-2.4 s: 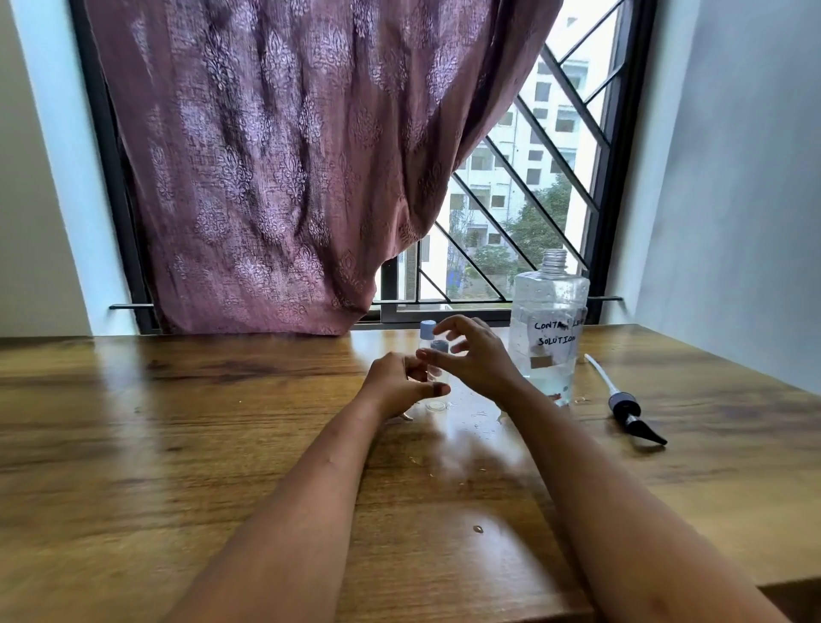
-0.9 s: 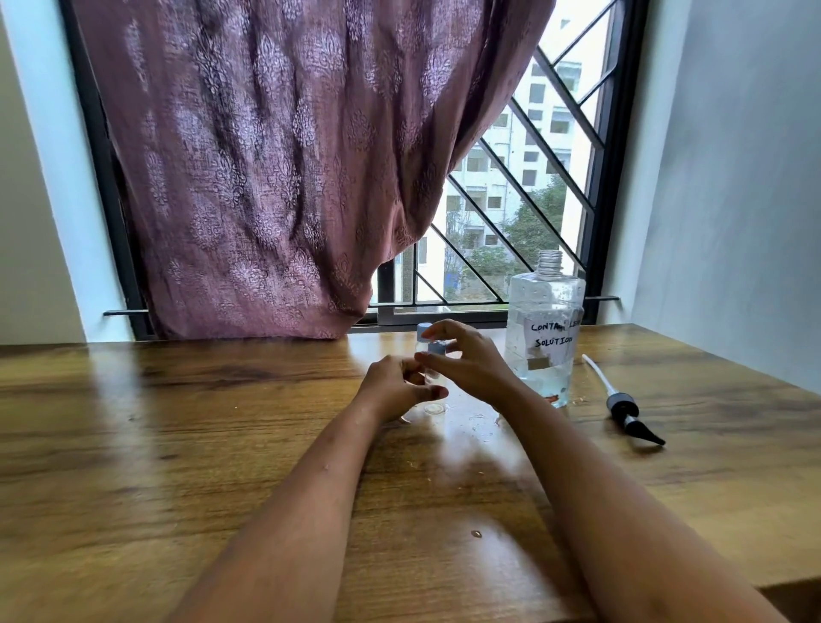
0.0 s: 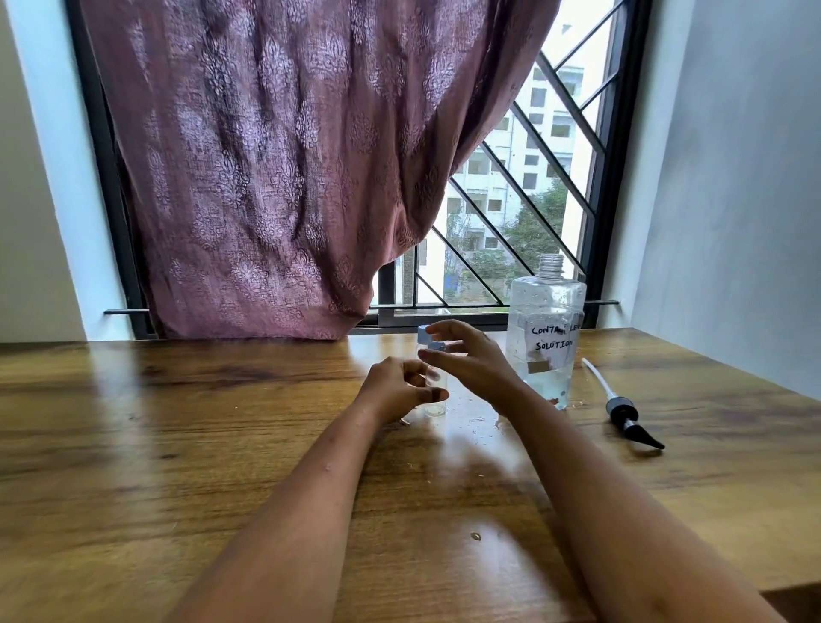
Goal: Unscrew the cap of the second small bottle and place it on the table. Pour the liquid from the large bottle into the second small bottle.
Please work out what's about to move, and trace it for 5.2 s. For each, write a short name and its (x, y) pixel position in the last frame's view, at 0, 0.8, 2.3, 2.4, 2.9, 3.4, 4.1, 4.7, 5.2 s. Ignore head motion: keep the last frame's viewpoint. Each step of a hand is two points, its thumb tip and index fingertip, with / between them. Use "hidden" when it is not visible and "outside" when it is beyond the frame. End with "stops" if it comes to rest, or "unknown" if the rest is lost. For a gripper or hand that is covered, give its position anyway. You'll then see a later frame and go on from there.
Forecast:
small blue cap: (436, 347) (436, 350) (457, 379) stops
large clear labeled solution bottle: (544, 339) (544, 339) (544, 339) (544, 339) (538, 341) (526, 329) (516, 349) stops
left hand: (448, 390)/(438, 376) (447, 391)/(437, 379) (441, 387)/(425, 373) (441, 387)/(426, 374) (459, 392)/(441, 381) (452, 387)/(430, 376) (442, 383)/(426, 366) stops
right hand: (423, 354)/(426, 333) (420, 357)/(421, 335) (462, 383)/(458, 368) (465, 368)/(462, 353) (511, 288)/(593, 260) (482, 335)/(523, 271) (500, 372)/(470, 310) (504, 370)/(460, 316) (503, 374)/(460, 319)

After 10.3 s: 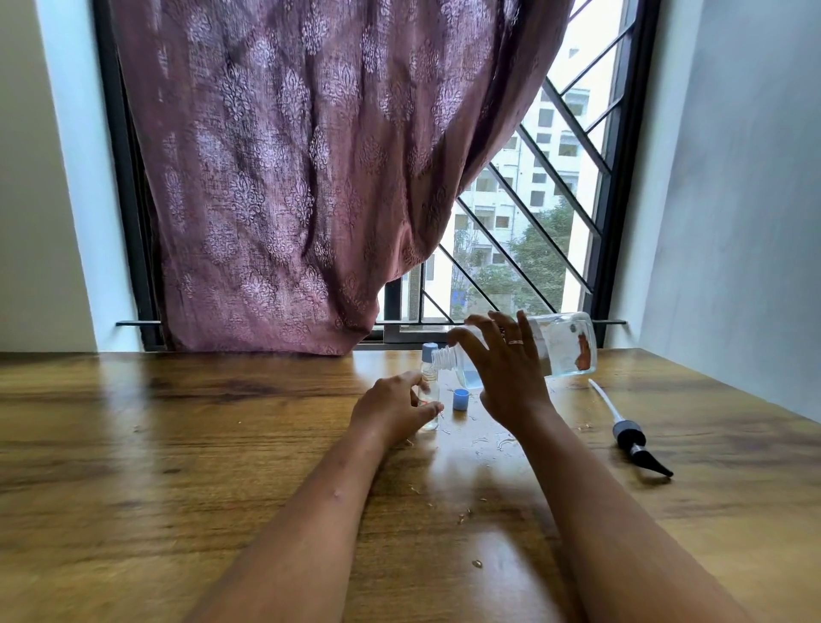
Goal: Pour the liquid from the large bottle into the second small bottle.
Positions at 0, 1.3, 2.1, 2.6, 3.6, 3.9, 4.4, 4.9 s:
large clear labeled solution bottle: (520, 349) (519, 350) (518, 349) (519, 348) (518, 347) (518, 348) (518, 349) (490, 347)
right hand: (508, 381)/(457, 335) (508, 381)/(457, 334) (509, 380)/(456, 335) (511, 380)/(456, 336) (509, 381)/(455, 335) (506, 382)/(455, 334) (507, 379)/(455, 334) (458, 362)/(477, 294)

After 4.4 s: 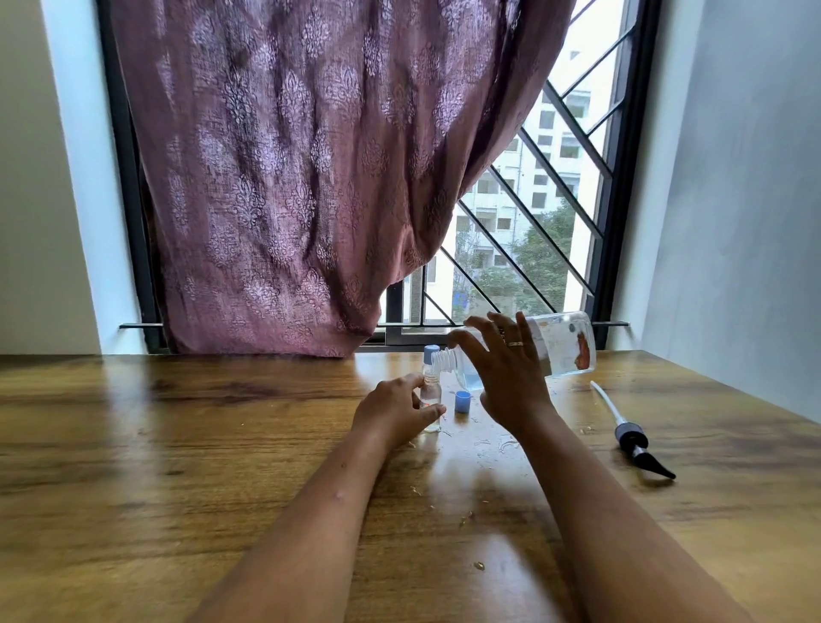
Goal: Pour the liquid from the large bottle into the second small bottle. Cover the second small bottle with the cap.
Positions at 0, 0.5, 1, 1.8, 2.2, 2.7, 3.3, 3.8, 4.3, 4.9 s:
small blue cap: (462, 402) (462, 402) (462, 402) (456, 374) (453, 359) (435, 365) (435, 369) (437, 370) stops
large clear labeled solution bottle: (520, 351) (492, 349) (521, 358) stops
left hand: (446, 403)/(429, 383) (448, 403)/(429, 390) (448, 406)/(427, 392) (446, 403)/(426, 393) (446, 405)/(429, 390) (443, 402)/(428, 384) (443, 403)/(431, 386) (446, 405)/(437, 392) (448, 405)/(447, 392) (452, 404)/(447, 390)
right hand: (508, 381)/(457, 336) (460, 364)/(478, 296) (493, 332)/(551, 289) (462, 415)/(450, 398) (435, 370)/(448, 350) (434, 366)/(431, 357) (442, 377)/(428, 355) (427, 381)/(425, 360) (440, 380)/(421, 365) (426, 382)/(440, 364)

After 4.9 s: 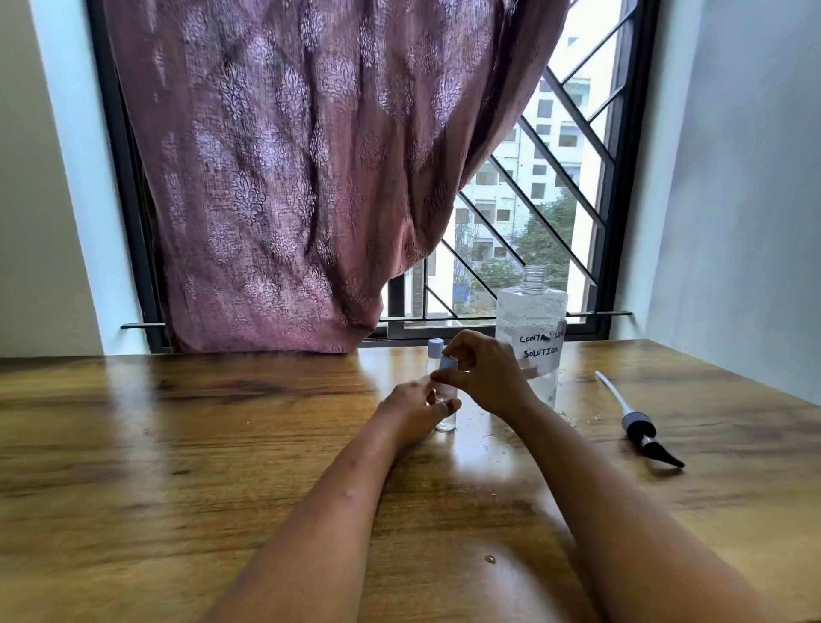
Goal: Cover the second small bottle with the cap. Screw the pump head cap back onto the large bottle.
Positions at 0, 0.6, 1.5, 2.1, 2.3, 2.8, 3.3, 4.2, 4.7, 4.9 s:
small blue cap: (448, 366) (445, 370) (444, 365) (446, 367) (448, 366) (369, 356) (382, 356) (367, 357) stops
small clear bottle: (445, 405) (444, 404) (442, 402) (443, 403) (443, 403) (370, 383) (384, 377) (368, 391) stops
black pump head with white tube: (638, 426) (638, 426) (638, 426) (638, 426) (638, 426) (638, 426) (638, 426) (617, 340) (661, 194) (693, 143)
left hand: (457, 397)/(452, 383) (455, 397)/(448, 383) (453, 398)/(446, 388) (455, 400)/(450, 387) (453, 397)/(445, 389) (386, 381)/(357, 378) (405, 373)/(366, 346) (532, 366)/(469, 336) (529, 376)/(489, 355) (525, 378)/(488, 354)
right hand: (431, 376)/(445, 358) (436, 360)/(462, 356) (440, 374)/(428, 352) (437, 381)/(436, 357) (427, 375)/(441, 347) (429, 376)/(439, 350) (458, 332)/(464, 336) (613, 322)/(604, 333) (624, 200)/(629, 205) (658, 137)/(657, 168)

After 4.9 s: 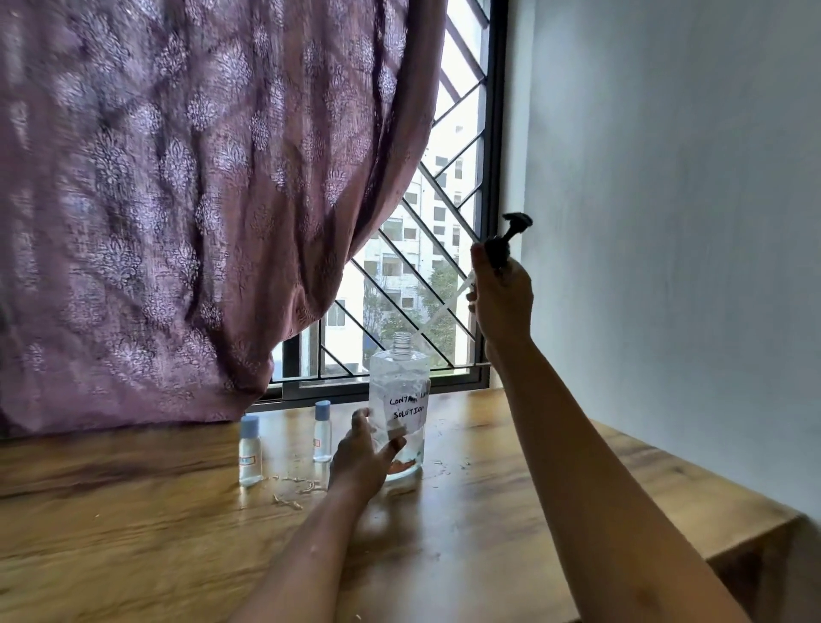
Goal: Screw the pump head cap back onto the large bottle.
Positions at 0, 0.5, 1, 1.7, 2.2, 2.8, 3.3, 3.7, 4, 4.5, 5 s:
black pump head with white tube: (496, 252) (497, 232) (435, 303) (414, 333) (408, 337) (405, 337) (406, 338) (398, 338) (402, 339) (406, 340) (408, 334)
left hand: (402, 433)/(370, 413) (405, 438)/(375, 411) (409, 443)/(382, 410) (428, 422)/(382, 378) (418, 412)/(378, 379) (419, 412)/(379, 383) (422, 412)/(380, 382) (419, 412)/(375, 381) (419, 411)/(379, 380) stops
right hand: (475, 245)/(477, 267) (473, 221)/(473, 244) (414, 300)/(422, 312) (388, 339)/(400, 325) (390, 344)/(404, 330) (385, 343)/(405, 325) (382, 346)/(402, 336) (396, 342)/(388, 334) (368, 346)/(403, 328) (373, 342)/(408, 327) (389, 338)/(394, 332)

